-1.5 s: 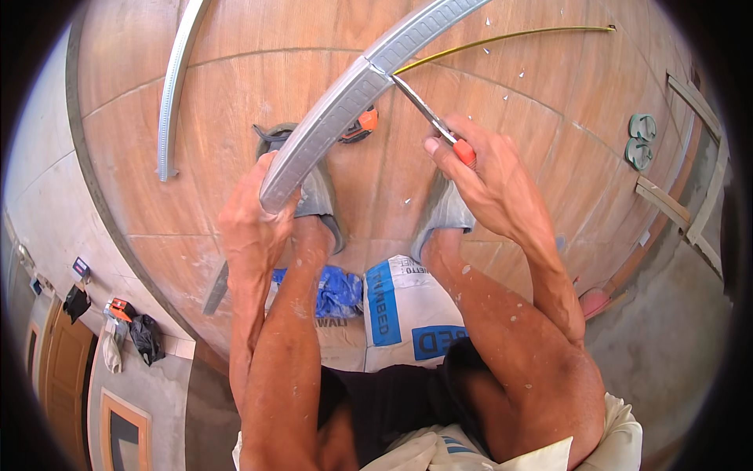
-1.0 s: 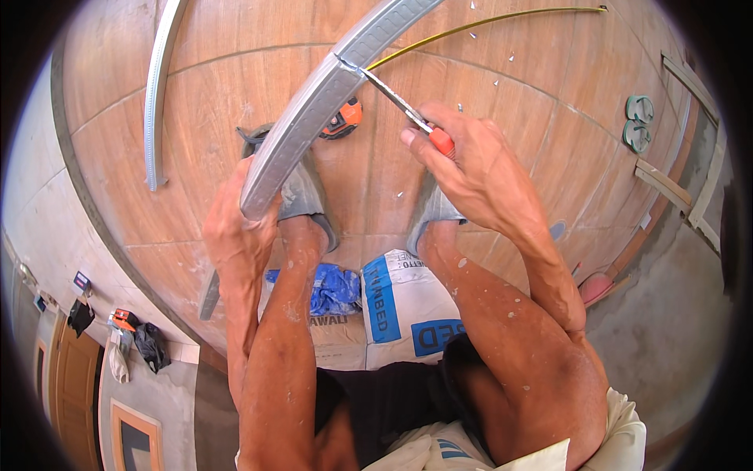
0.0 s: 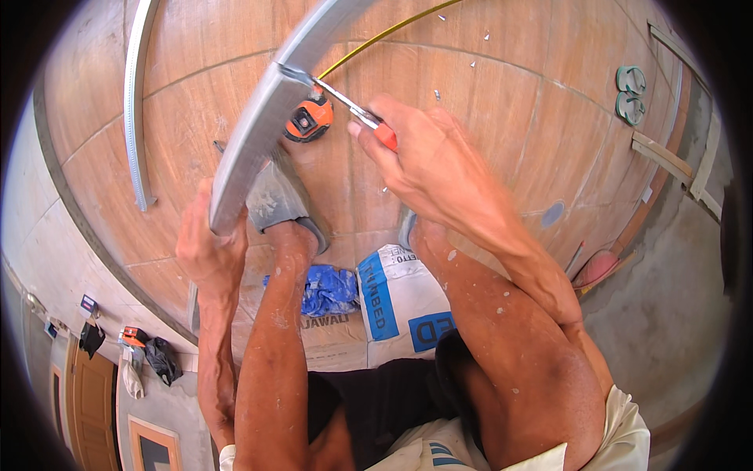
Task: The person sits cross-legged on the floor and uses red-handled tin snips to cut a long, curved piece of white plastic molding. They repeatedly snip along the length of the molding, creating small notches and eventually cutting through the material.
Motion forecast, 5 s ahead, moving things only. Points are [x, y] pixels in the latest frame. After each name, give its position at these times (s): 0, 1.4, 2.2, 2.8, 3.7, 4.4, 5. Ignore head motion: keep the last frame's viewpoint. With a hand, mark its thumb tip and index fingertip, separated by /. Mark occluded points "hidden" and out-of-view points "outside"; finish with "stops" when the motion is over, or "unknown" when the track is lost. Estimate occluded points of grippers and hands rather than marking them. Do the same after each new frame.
red-handled tin snips: [367, 118] [384, 137] [380, 138] [367, 122] [374, 116] [352, 108] [353, 114]
silver metal channel: [249, 147] [262, 162] [263, 164] [252, 162] [178, 135] [167, 184] [167, 184]
silver metal channel: hidden hidden hidden hidden [224, 116] [233, 84] [210, 208]
left hand: [242, 207]/[216, 177] [245, 218]/[222, 201] [245, 228]/[220, 198] [259, 213]/[235, 192] [199, 137]/[171, 129] [247, 93]/[220, 86] [291, 107]/[264, 101]
right hand: [370, 138]/[386, 136] [379, 153]/[410, 157] [381, 157]/[401, 160] [371, 141]/[383, 133] [367, 133]/[375, 113] [335, 130]/[358, 125] [338, 135]/[361, 124]

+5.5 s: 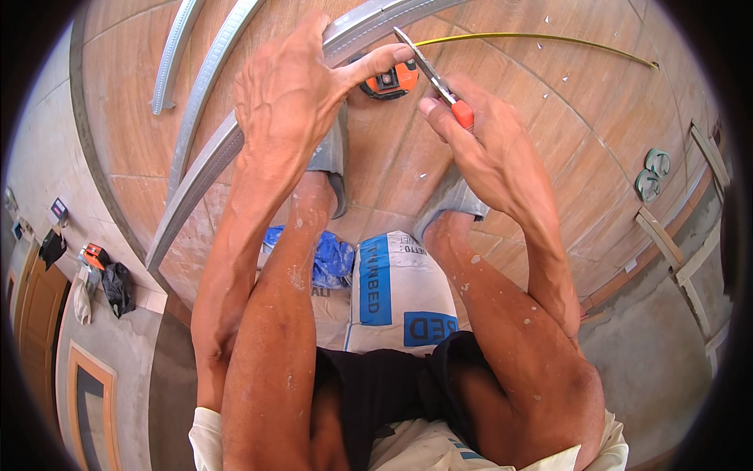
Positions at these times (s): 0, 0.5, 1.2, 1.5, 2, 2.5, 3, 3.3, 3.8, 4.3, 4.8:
silver metal channel: [241, 127] [239, 131] [237, 131] [239, 133] [236, 134] [238, 138] [238, 136] [234, 139] [343, 54] [316, 60] [335, 51]
left hand: [393, 58]/[328, 52] [397, 64]/[323, 57] [392, 61]/[316, 55] [398, 62]/[320, 57] [395, 71]/[308, 38] [396, 72]/[307, 43] [402, 76]/[317, 50] [377, 65]/[316, 52] [400, 62]/[356, 62] [385, 58]/[345, 85] [403, 60]/[359, 68]
right hand: [427, 103]/[442, 110] [426, 106]/[442, 112] [428, 104]/[443, 109] [429, 104]/[445, 114] [428, 106]/[442, 114] [431, 112]/[444, 120] [434, 109]/[446, 116] [438, 110]/[443, 111] [435, 111]/[446, 94] [425, 106]/[433, 100] [426, 107]/[424, 86]

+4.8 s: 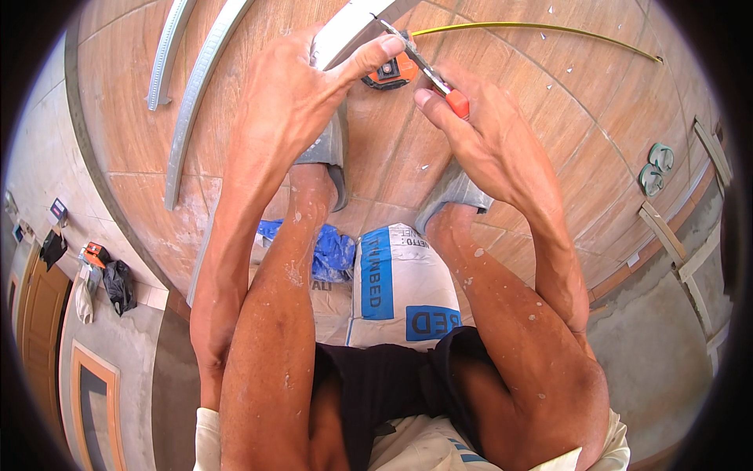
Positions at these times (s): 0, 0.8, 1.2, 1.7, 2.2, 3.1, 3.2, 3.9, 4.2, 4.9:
red-handled tin snips: [438, 81] [436, 91] [433, 97] [447, 114] [448, 73] [443, 81] [441, 81] [430, 87] [442, 105] [433, 78]
silver metal channel: [333, 41] [337, 47] [336, 55] [278, 26] [271, 163] [221, 163] [221, 163] [223, 160] [250, 169] [330, 35]
left hand: [403, 48]/[358, 58] [390, 62]/[346, 53] [388, 65]/[348, 63] [328, 29]/[281, 46] [369, 25]/[348, 54] [357, 35]/[301, 7] [359, 34]/[300, 5] [331, 62]/[296, 14] [364, 28]/[324, 22] [389, 40]/[354, 46]
right hand: [428, 97]/[426, 76] [431, 103]/[423, 82] [427, 110]/[420, 81] [435, 128]/[439, 115] [436, 90]/[435, 73] [421, 93]/[444, 111] [422, 93]/[446, 112] [416, 93]/[413, 84] [426, 116]/[424, 100] [416, 92]/[424, 85]

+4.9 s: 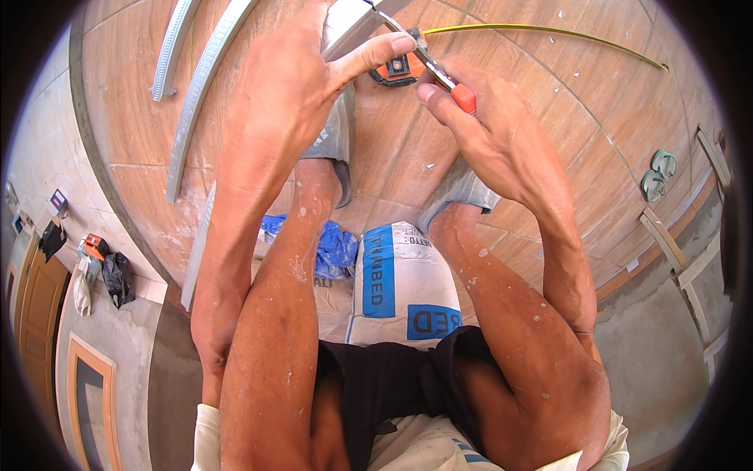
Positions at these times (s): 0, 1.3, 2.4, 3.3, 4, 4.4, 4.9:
red-handled tin snips: [442, 77] [451, 102] [437, 66] [445, 91] [454, 98] [453, 83] [441, 84]
silver metal channel: [341, 29] [272, 161] [273, 159] [272, 175] [248, 187] [375, 64] [373, 72]
silver metal channel offcut: hidden hidden hidden hidden outside outside [466, 1]
left hand: [401, 37]/[364, 42] [366, 35]/[333, 59] [407, 42]/[351, 79] [396, 81]/[350, 100] [409, 75]/[364, 87] [427, 97]/[403, 81] [416, 106]/[397, 99]
right hand: [426, 90]/[433, 83] [436, 111]/[437, 92] [423, 82]/[427, 68] [433, 101]/[435, 97] [442, 113]/[439, 96] [435, 102]/[429, 92] [440, 106]/[433, 94]

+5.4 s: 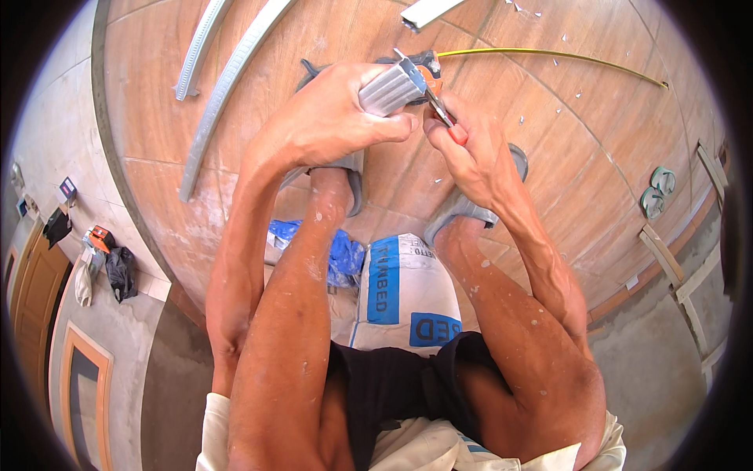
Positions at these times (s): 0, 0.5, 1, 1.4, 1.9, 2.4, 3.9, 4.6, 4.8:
red-handled tin snips: [439, 110] [474, 111] [466, 118] [531, 93] [530, 106] [488, 108] [460, 163] stops
silver metal channel: [226, 82] [226, 82] [215, 71] [264, 39] outside outside outside outside outside
silver metal channel: [386, 92] [242, 117] stops
left hand: [415, 122]/[385, 120] [374, 31]/[343, 0] outside [332, 15]/outside [421, 85]/[480, 45] outside outside stops
right hand: [433, 126]/[433, 118] [460, 116]/[462, 108] [452, 125]/[457, 112] [522, 86]/[489, 80] [513, 133]/[477, 93] [451, 126]/[446, 105] [434, 177]/[449, 181] [432, 177]/[456, 181] [432, 175]/[458, 183]

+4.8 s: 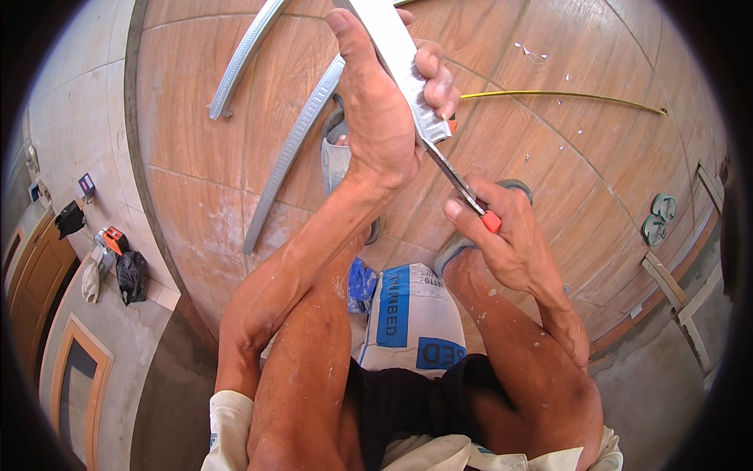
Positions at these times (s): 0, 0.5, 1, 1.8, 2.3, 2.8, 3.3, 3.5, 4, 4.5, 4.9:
red-handled tin snips: [471, 198] [468, 197] [466, 196] [465, 198] [466, 201] [457, 198] [463, 185] stops
silver metal channel: [384, 29] [383, 29] [374, 29] [369, 30] [368, 29] [354, 31] [297, 24] [293, 30] stops
left hand: [324, 16]/[401, 26] [320, 16]/[397, 26] [311, 19]/[389, 25] [303, 20]/[385, 22] [303, 22]/[385, 26] [285, 27]/[362, 20] [327, 15]/[357, 32] [328, 13]/[350, 40] [336, 13]/[359, 42] [329, 14]/[358, 41] [329, 15]/[360, 46]
right hand: [448, 208]/[470, 216] [448, 207]/[469, 215] [444, 205]/[467, 213] [444, 208]/[465, 217] [443, 210]/[464, 217] [441, 209]/[451, 208] [445, 195]/[453, 191] [446, 193]/[457, 190] [443, 190]/[456, 195] stops

